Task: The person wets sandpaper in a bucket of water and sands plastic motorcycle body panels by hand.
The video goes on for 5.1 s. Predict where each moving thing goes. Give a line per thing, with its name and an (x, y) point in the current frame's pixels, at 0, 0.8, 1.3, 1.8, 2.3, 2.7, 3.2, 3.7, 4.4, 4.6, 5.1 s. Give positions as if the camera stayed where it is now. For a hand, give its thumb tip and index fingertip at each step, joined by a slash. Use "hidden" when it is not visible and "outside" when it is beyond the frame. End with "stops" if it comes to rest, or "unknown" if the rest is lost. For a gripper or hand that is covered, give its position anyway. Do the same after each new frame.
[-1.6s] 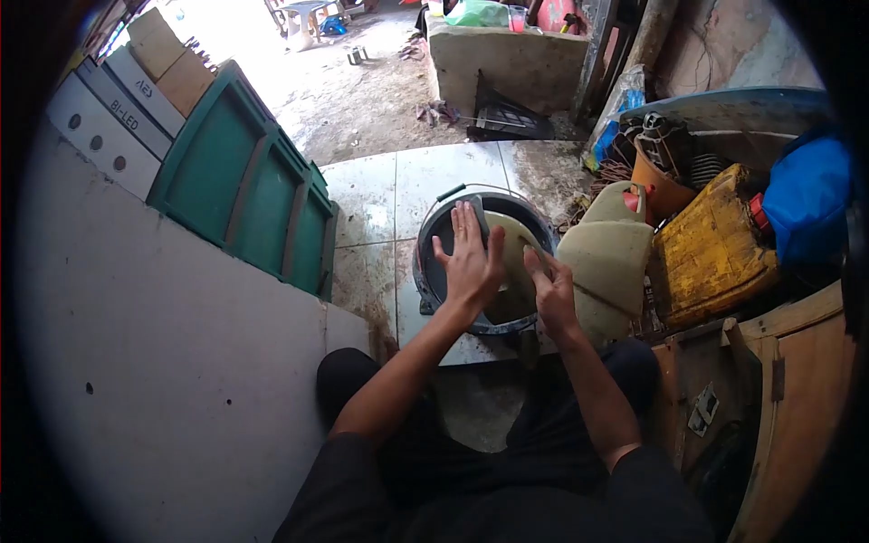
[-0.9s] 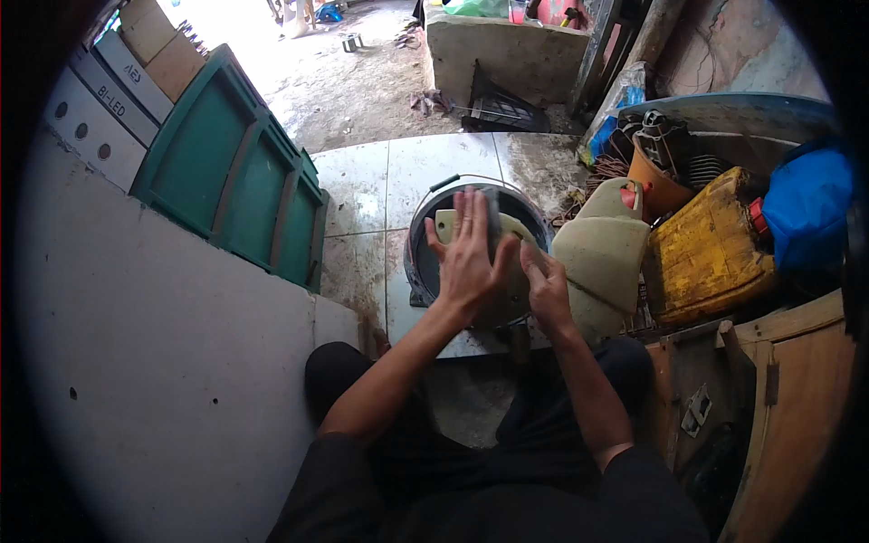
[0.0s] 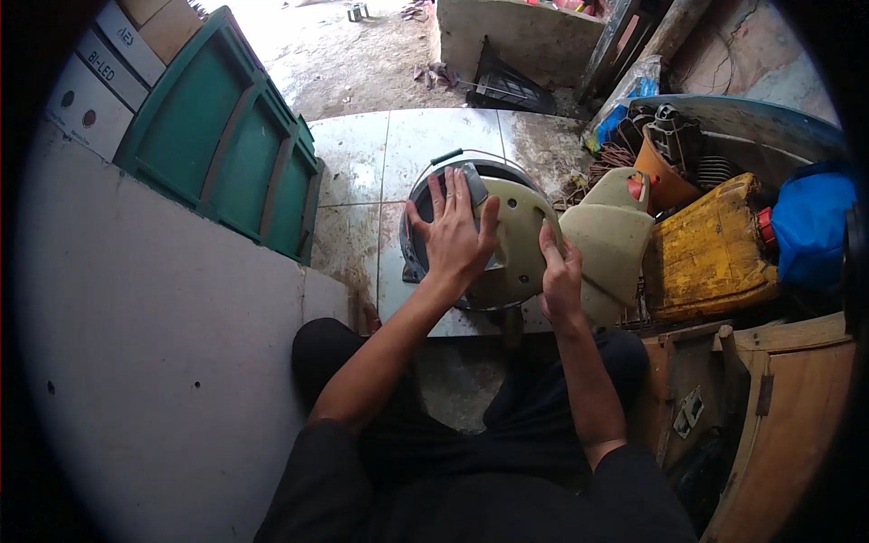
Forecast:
olive-beige plastic motorcycle panel with notch and screw holes: (508, 240) (517, 237) (518, 237) (520, 238) (525, 235) (507, 245) (507, 252) (510, 248) (525, 242) (524, 239) (517, 242)
small grey sandpaper piece: (466, 185) (488, 198) (495, 205) (500, 210) (499, 213) (461, 182) (469, 186) (470, 188) (477, 186) (494, 195) (491, 195)
left hand: (496, 201)/(454, 174) (499, 210)/(462, 182) (513, 223)/(467, 185) (526, 247)/(487, 194) (526, 250)/(483, 196) (494, 195)/(448, 168) (494, 197)/(448, 170) (507, 220)/(456, 177) (518, 236)/(489, 177) (521, 238)/(496, 181) (511, 229)/(494, 177)
right hand: (551, 228)/(529, 222) (554, 223)/(532, 215) (557, 224)/(535, 217) (559, 222)/(537, 214) (563, 222)/(542, 213) (552, 228)/(529, 221) (548, 233)/(526, 226) (553, 227)/(529, 220) (572, 225)/(551, 215) (573, 221)/(551, 211) (562, 226)/(539, 221)

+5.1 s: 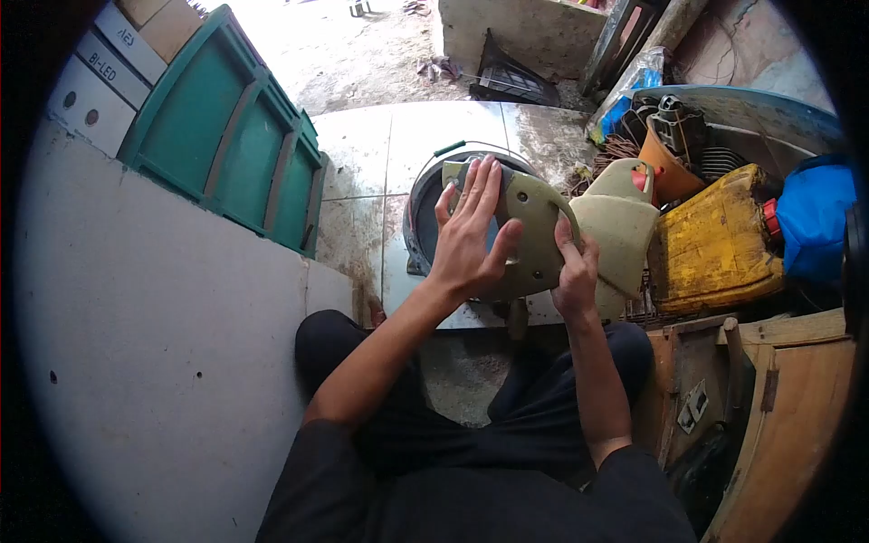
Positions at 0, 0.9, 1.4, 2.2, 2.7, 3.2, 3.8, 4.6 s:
small grey sandpaper piece: (492, 183) (451, 159) (464, 154) (459, 161) (495, 188) (449, 172) (489, 191) (466, 186)
left hand: (512, 218)/(494, 166) (465, 169)/(456, 142) (484, 187)/(463, 140) (484, 185)/(450, 146) (473, 211)/(496, 177) (444, 182)/(446, 163) (484, 219)/(493, 188) (468, 225)/(482, 175)
right hand: (564, 215)/(540, 210) (543, 236)/(533, 236) (565, 225)/(547, 211) (569, 223)/(550, 211) (582, 211)/(556, 200) (580, 209)/(556, 200) unknown

